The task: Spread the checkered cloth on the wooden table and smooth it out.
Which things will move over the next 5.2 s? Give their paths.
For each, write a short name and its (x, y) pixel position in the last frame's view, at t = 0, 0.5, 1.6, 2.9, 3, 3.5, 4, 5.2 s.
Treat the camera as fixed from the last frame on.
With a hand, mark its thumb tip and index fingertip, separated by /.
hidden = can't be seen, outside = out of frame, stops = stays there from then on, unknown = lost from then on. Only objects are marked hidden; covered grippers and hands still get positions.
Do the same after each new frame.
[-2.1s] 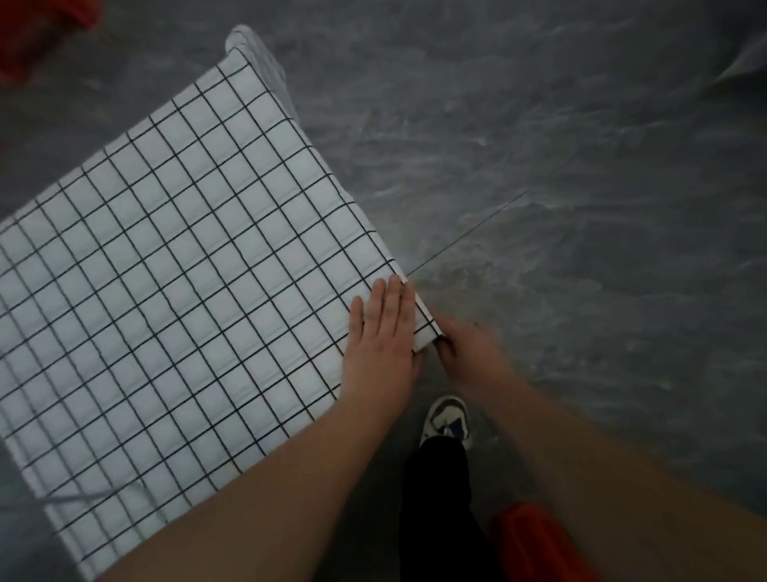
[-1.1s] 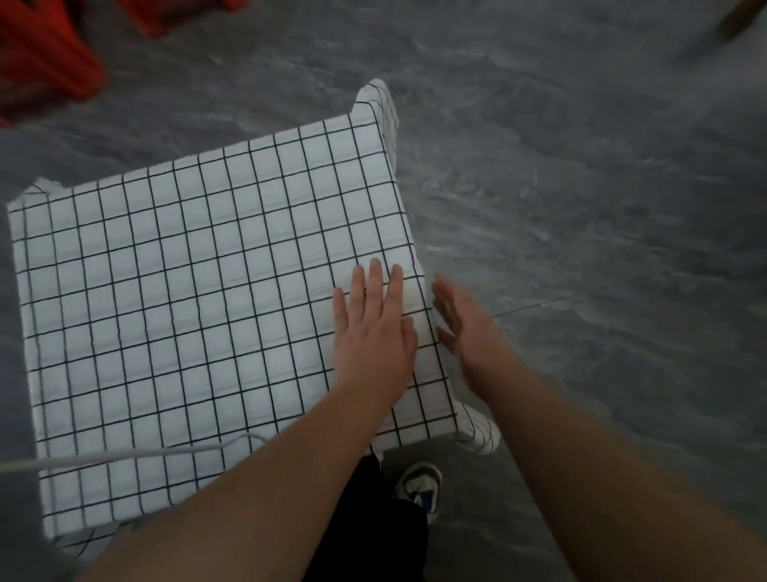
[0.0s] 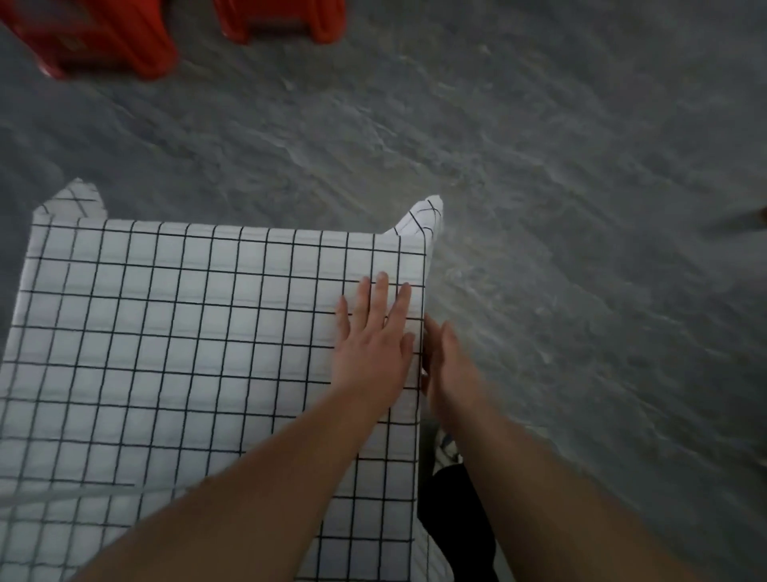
white checkered cloth: (216, 402) (215, 391) (222, 396) (235, 396) (241, 395) (232, 398) (233, 395) (230, 381)
left hand: (407, 325)/(399, 279) (411, 318)/(401, 274) (417, 288)/(392, 242) (375, 256)/(322, 241) (365, 250)/(318, 238) (228, 256)/(180, 252) (226, 277)/(179, 275) (286, 499)/(240, 506)
right hand: (443, 323)/(417, 314) (432, 304)/(409, 316) (438, 260)/(432, 261) (340, 211)/(335, 242) (338, 214)/(340, 248) (210, 209)/(207, 233) (225, 204)/(217, 199) (294, 310)/(243, 294)

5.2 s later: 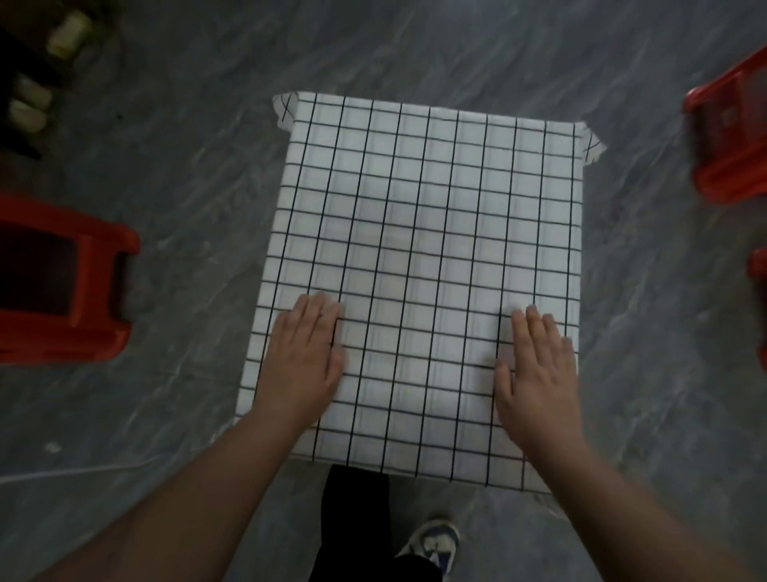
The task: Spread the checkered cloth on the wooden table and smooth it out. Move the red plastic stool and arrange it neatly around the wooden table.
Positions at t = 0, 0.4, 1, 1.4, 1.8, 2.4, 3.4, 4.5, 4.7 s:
white checkered cloth: (422, 282) (422, 282) (419, 276) (422, 262) (422, 264) (421, 289) stops
left hand: (335, 345)/(331, 304) (348, 268)/(343, 228) (353, 198)/(346, 160) (360, 160)/(350, 124) (359, 162)/(350, 124) (356, 196)/(351, 154) unknown
right hand: (505, 361)/(520, 313) (499, 287)/(518, 250) (507, 214)/(526, 178) (498, 180)/(517, 146) (497, 182)/(515, 146) (486, 216)/(499, 176) unknown

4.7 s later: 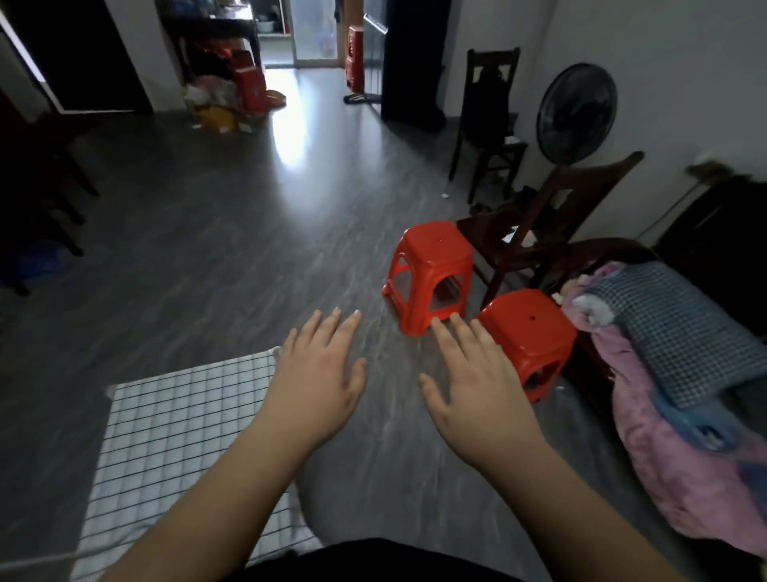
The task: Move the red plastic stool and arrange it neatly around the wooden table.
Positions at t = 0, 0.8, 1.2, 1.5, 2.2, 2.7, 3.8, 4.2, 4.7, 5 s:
left hand: (363, 359)/(352, 315) (320, 199)/(304, 180) (298, 143)/(288, 133) (276, 122)/(263, 110) (148, 106)/(136, 106) (62, 84)/(46, 81) outside outside outside outside
right hand: (421, 374)/(436, 317) (364, 186)/(365, 159) (333, 130)/(335, 117) (305, 108)/(301, 91) (156, 83)/(137, 72) (78, 66)/(54, 50) outside outside outside outside

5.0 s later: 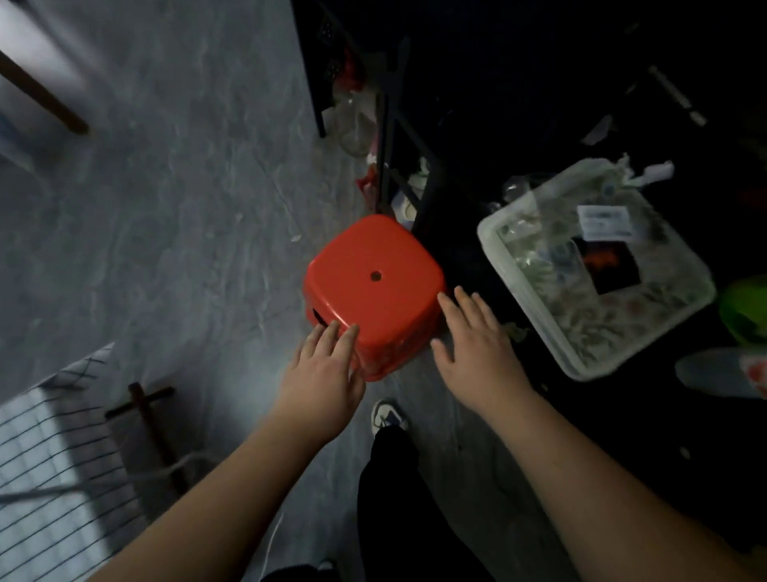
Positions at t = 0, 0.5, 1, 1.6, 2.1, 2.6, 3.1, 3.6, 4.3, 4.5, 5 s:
red plastic stool: (375, 288) (380, 289) (386, 293) (295, 351) (249, 393) (257, 410) (244, 408) (231, 459) stops
left hand: (361, 366)/(351, 318) (361, 298)/(329, 278) (357, 316)/(324, 289) (223, 403)/(180, 371) (145, 475)/(95, 448) (141, 504)/(93, 477) (99, 528)/(61, 506) outside unknown
right hand: (435, 336)/(446, 289) (395, 264)/(406, 236) (391, 274)/(399, 241) (270, 352)/(274, 312) (196, 416)/(193, 375) (193, 448)/(188, 406) (161, 466)/(153, 422) outside unknown

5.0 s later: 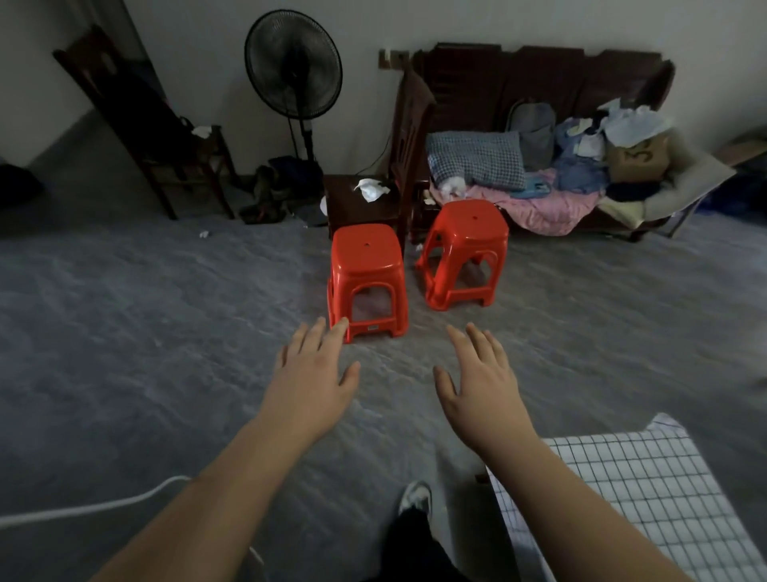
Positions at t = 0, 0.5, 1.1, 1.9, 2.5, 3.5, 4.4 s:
red plastic stool: (367, 276) (367, 276) (367, 276) (379, 294) (408, 391) outside outside
left hand: (356, 360)/(340, 314) (348, 227)/(339, 206) (347, 237)/(340, 222) (357, 264)/(358, 243) (384, 346)/(408, 326) (404, 538)/(444, 532) (427, 430)/(453, 427)
right hand: (439, 367)/(453, 325) (400, 224)/(408, 204) (369, 237)/(377, 226) (381, 264)/(397, 255) (406, 366)/(435, 371) outside (435, 466)/(464, 480)

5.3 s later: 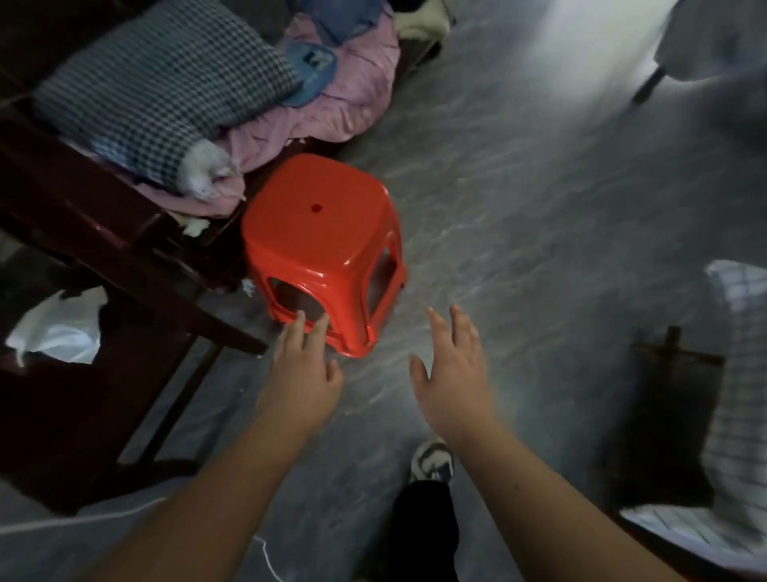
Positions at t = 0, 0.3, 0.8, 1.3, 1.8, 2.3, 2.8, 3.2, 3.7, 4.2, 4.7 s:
red plastic stool: (324, 240) (324, 240) (321, 212) (331, 220) (472, 245) (628, 318) (661, 343) stops
left hand: (331, 363)/(320, 314) (294, 286)/(278, 251) (309, 213)/(291, 174) (314, 216)/(298, 179) (456, 242)/(447, 198) (615, 312)/(610, 270) (646, 339)/(642, 298) (641, 336)/(640, 297) (691, 284)/(682, 266) (705, 263)/(731, 266) (691, 312)/(746, 317)
right hand: (413, 361)/(432, 310) (366, 261)/(377, 221) (330, 228)/(358, 193) (336, 237)/(371, 200) (485, 272)/(525, 233) (651, 353)/(699, 320) (689, 380)/(733, 348) (692, 376)/(734, 346) (745, 354)/outside (731, 309)/outside (676, 341)/(726, 380)

